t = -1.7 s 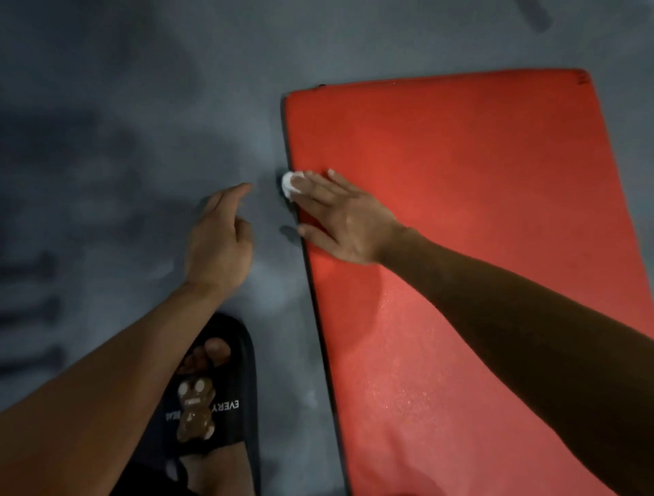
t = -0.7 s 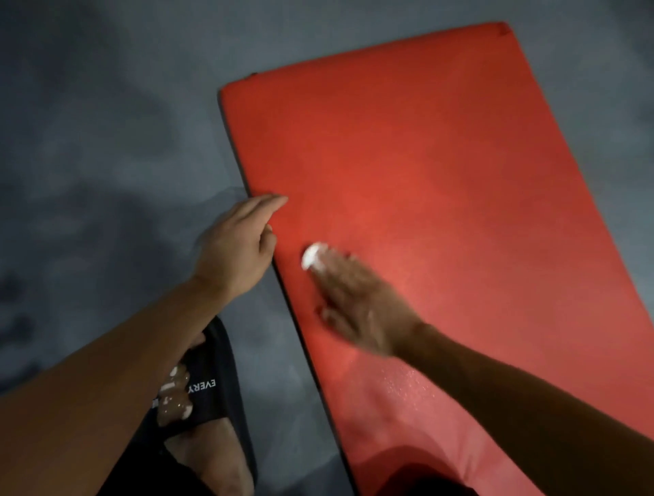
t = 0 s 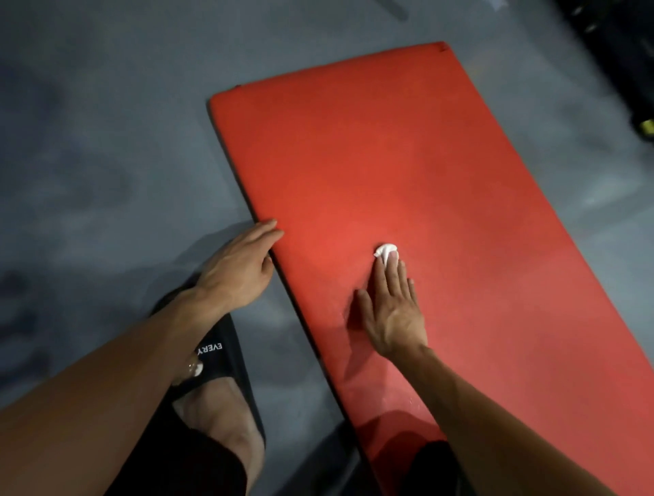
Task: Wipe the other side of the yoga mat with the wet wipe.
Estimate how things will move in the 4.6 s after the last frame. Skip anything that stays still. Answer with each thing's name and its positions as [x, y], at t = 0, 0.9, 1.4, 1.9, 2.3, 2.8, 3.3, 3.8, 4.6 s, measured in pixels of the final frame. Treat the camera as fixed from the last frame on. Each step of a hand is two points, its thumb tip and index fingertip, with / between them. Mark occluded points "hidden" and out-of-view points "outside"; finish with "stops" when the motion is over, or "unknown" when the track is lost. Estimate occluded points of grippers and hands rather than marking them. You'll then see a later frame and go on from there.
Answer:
white wet wipe: [386, 254] [382, 283] [430, 265] [507, 235] [509, 239] [479, 218] [464, 259] [484, 285] [432, 306]
left hand: [266, 254]/[280, 223] [309, 286]/[317, 254] [425, 253]/[424, 241] [511, 222]/[510, 204] [512, 214]/[503, 221] [450, 188]/[464, 203] [449, 215]/[463, 230] [497, 245]/[474, 251] [419, 258]/[425, 262]
right hand: [365, 289]/[385, 257] [382, 325]/[374, 284] [438, 263]/[439, 253] [532, 223]/[511, 219] [531, 236]/[520, 238] [489, 265]/[487, 257] [487, 254]/[478, 257] [533, 243]/[498, 270] [462, 326]/[459, 317]

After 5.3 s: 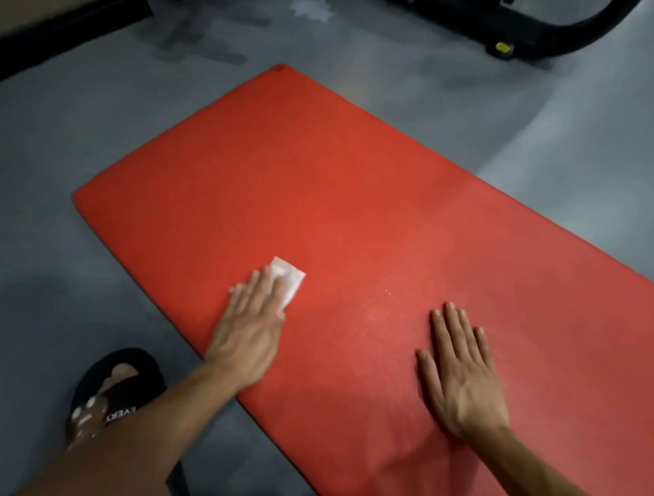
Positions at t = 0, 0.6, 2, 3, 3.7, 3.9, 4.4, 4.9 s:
white wet wipe: [276, 283] [337, 273] [530, 289] [629, 284] [560, 309] [570, 309] [612, 361] outside
left hand: [276, 313]/[271, 279] [359, 316]/[343, 273] [542, 332]/[535, 289] [623, 307]/[632, 286] [571, 340]/[567, 301] [599, 345]/[575, 300] [626, 399]/[619, 354] outside
right hand: [424, 354]/[437, 315] [431, 354]/[441, 311] [581, 373]/[614, 347] [574, 373]/[610, 344] outside outside outside outside

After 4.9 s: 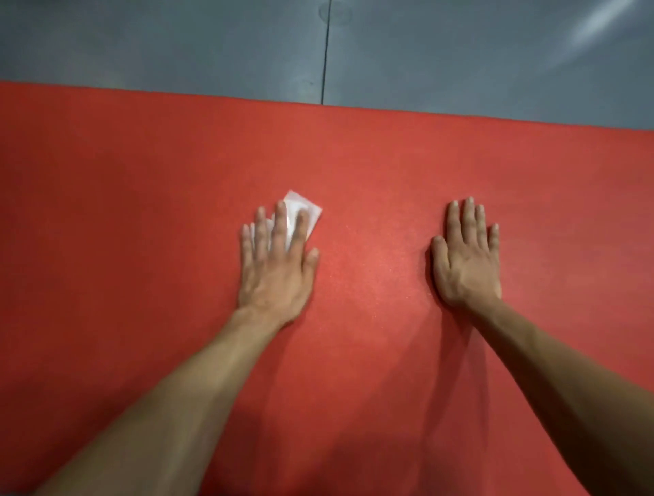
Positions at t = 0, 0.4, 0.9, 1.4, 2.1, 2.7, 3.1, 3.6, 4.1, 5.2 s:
white wet wipe: [289, 220] [381, 387] [543, 249] [487, 225] [228, 305] [205, 305] [228, 326] [147, 321] [55, 321] hidden
left hand: [312, 252]/[298, 213] [343, 361]/[365, 333] [280, 319]/[286, 280] [281, 321]/[285, 277] [152, 325]/[154, 285] [10, 338]/[52, 306] outside outside [3, 441]/[13, 368] unknown
right hand: [441, 238]/[458, 205] [400, 360]/[395, 309] [506, 241]/[536, 230] [446, 226]/[482, 206] [243, 338]/[210, 305] [200, 356]/[178, 309] [222, 373]/[204, 326] [134, 365]/[126, 316] [32, 372]/[35, 317] unknown

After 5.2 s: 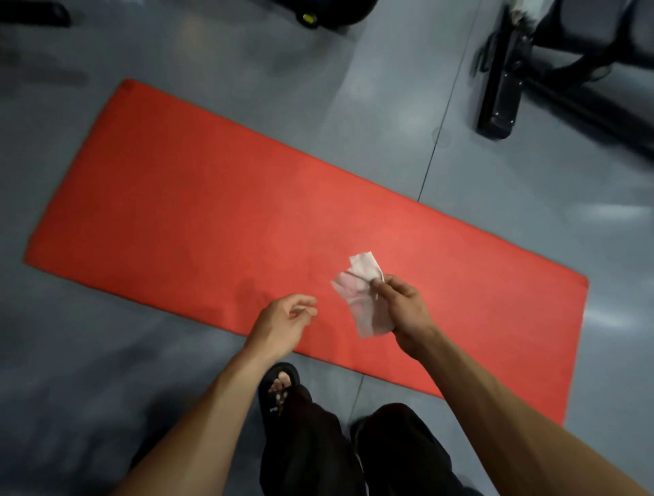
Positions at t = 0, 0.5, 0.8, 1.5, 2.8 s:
white wet wipe: [364, 294] [521, 295] outside outside outside
left hand: [306, 315]/[320, 307] [429, 319]/[450, 325] outside outside outside
right hand: [372, 283]/[369, 289] [538, 284]/[527, 290] outside outside outside

